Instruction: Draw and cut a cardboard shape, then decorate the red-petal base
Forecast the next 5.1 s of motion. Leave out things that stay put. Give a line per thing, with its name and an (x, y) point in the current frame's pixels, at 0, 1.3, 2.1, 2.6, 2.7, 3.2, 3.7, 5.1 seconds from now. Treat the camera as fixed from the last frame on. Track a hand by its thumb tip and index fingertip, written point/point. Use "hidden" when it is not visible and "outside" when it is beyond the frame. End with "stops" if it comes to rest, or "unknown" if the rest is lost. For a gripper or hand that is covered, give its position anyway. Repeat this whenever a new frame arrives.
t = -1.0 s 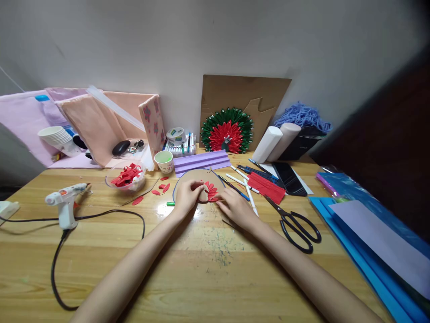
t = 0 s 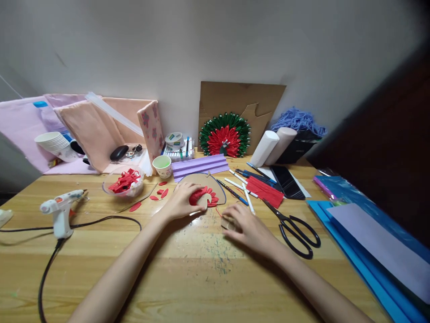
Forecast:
angular cardboard scrap: (229, 224) hidden hidden hidden hidden hidden hidden (246, 213)
left hand: (205, 209)/(207, 189) (197, 213)/(192, 192) (198, 212)/(193, 194) (199, 212)/(193, 194) (199, 212)/(193, 194) (199, 211)/(195, 193) (203, 217)/(207, 209) (201, 215)/(208, 207)
right hand: (228, 226)/(226, 216) (202, 200)/(204, 196) (196, 196)/(198, 195) (198, 194)/(201, 194) (198, 194)/(201, 194) (197, 196)/(200, 196) (198, 196)/(202, 195) (217, 198)/(217, 200)

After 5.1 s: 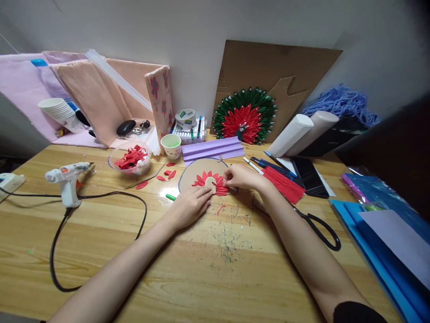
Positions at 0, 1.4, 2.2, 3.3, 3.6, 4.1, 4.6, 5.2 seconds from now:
small teardrop cardboard cutout: (210, 185) (211, 185) (210, 186) (212, 183) (210, 191) (242, 187) stops
left hand: (209, 201)/(217, 193) (203, 193)/(207, 192) (207, 199)/(215, 191) (201, 191)/(202, 179) (206, 195)/(208, 198) (213, 210)/(203, 220) (186, 190)/(186, 193) (177, 177)/(177, 179)
right hand: (228, 185)/(227, 187) (211, 177)/(214, 177) (209, 179)/(212, 178) (211, 174)/(215, 173) (208, 184)/(213, 181) (246, 179)/(246, 177) (225, 225)/(214, 217) (214, 187)/(210, 186)

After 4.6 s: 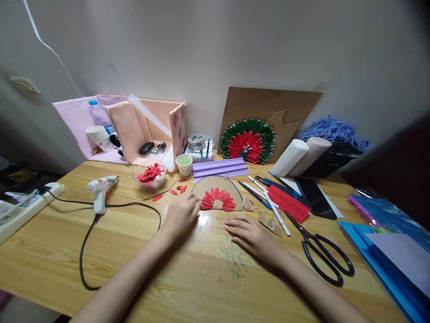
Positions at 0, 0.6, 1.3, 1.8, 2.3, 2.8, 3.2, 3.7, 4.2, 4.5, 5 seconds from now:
red paper petal: (183, 189) (191, 187) (210, 202) (227, 197) (225, 198) (224, 198) (224, 197) (225, 198) (209, 208) stops
left hand: (198, 202)/(197, 206) (190, 191)/(190, 192) (211, 210)/(213, 206) (210, 210)/(211, 203) (211, 212)/(213, 208) (212, 213)/(213, 210) (212, 213)/(213, 210) (212, 212)/(213, 210) (210, 205)/(212, 209) (211, 208)/(211, 205) (209, 209)/(211, 206)
right hand: (233, 238)/(222, 230) (222, 200)/(219, 199) (215, 206)/(212, 203) (227, 197)/(225, 197) (227, 200)/(225, 201) (225, 198)/(223, 199) (225, 198)/(223, 199) (225, 197)/(223, 197) (211, 207)/(211, 205) stops

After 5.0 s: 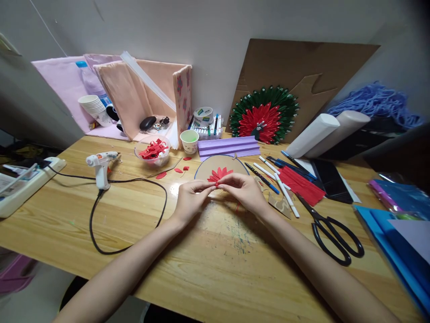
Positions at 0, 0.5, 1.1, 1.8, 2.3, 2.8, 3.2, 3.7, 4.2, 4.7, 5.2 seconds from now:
left hand: (216, 188)/(218, 185) (215, 190)/(220, 187) (214, 189)/(220, 187) (216, 191)/(221, 187) (215, 191)/(221, 188) (217, 189)/(220, 189) (216, 191)/(218, 190) (211, 185)/(212, 182) (218, 187)/(217, 190) (221, 193)/(219, 196) (221, 189)/(217, 192)
right hand: (219, 186)/(218, 185) (219, 185)/(218, 186) (219, 187)/(218, 186) (219, 187)/(218, 186) (220, 186)/(219, 186) (220, 187)/(218, 186) (222, 190)/(217, 189) (228, 184)/(224, 185) (219, 187)/(218, 185) (219, 186)/(219, 183) (219, 190)/(219, 186)

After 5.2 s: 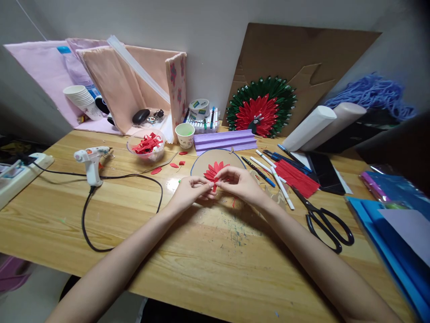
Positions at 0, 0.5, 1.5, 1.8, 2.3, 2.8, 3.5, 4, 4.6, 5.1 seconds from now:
red paper petal: (214, 187) (214, 185) (215, 186) (215, 185) (214, 185) (214, 186) (179, 167) stops
small red paper petal: (182, 163) (182, 163) (182, 163) (182, 163) (182, 163) (182, 163) (182, 163) (184, 162) (178, 158) (196, 169)
left hand: (218, 184)/(213, 187) (217, 185)/(214, 189) (218, 186)/(215, 184) (218, 185)/(215, 189) (217, 186)/(212, 188) (217, 186)/(212, 185) (177, 170)/(177, 171) (183, 162)/(182, 153) (170, 158)/(176, 161) (200, 172)/(197, 175)
right hand: (215, 184)/(216, 180) (215, 183)/(216, 180) (215, 184)/(218, 180) (215, 183)/(215, 181) (214, 185)/(214, 182) (212, 186)/(216, 185) (189, 155)/(186, 157) (184, 159)/(186, 162) (179, 161)/(180, 162) (201, 171)/(205, 171)

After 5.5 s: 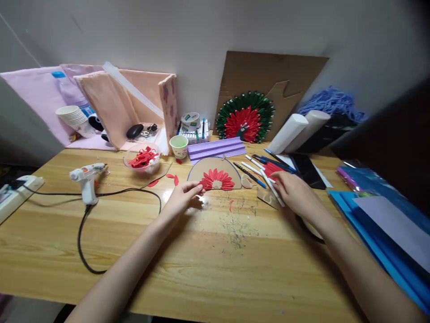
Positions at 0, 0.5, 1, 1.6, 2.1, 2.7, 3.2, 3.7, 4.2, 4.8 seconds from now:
black scissors: (308, 229) (333, 215) (363, 195) (342, 195) (340, 196) (329, 195) (318, 198) (321, 196) (336, 197) (332, 195)
small red paper petal: (202, 188) (256, 177) (275, 166) (283, 165) (288, 170) (284, 168) (283, 167) (282, 164) (288, 169) (288, 171)
left hand: (206, 186)/(204, 189) (262, 176)/(257, 176) (283, 163)/(278, 166) (288, 164)/(283, 165) (294, 169)/(286, 170) (291, 167)/(286, 169) (289, 166)/(286, 167) (286, 164)/(285, 167) (294, 167)/(289, 170) (293, 170)/(287, 172)
right hand: (277, 183)/(270, 179) (304, 201)/(303, 200) (325, 203)/(332, 198) (309, 197)/(279, 205) (307, 199)/(279, 206) (293, 199)/(276, 206) (279, 201)/(272, 206) (284, 198)/(273, 206) (314, 200)/(281, 209) (296, 196)/(279, 205)

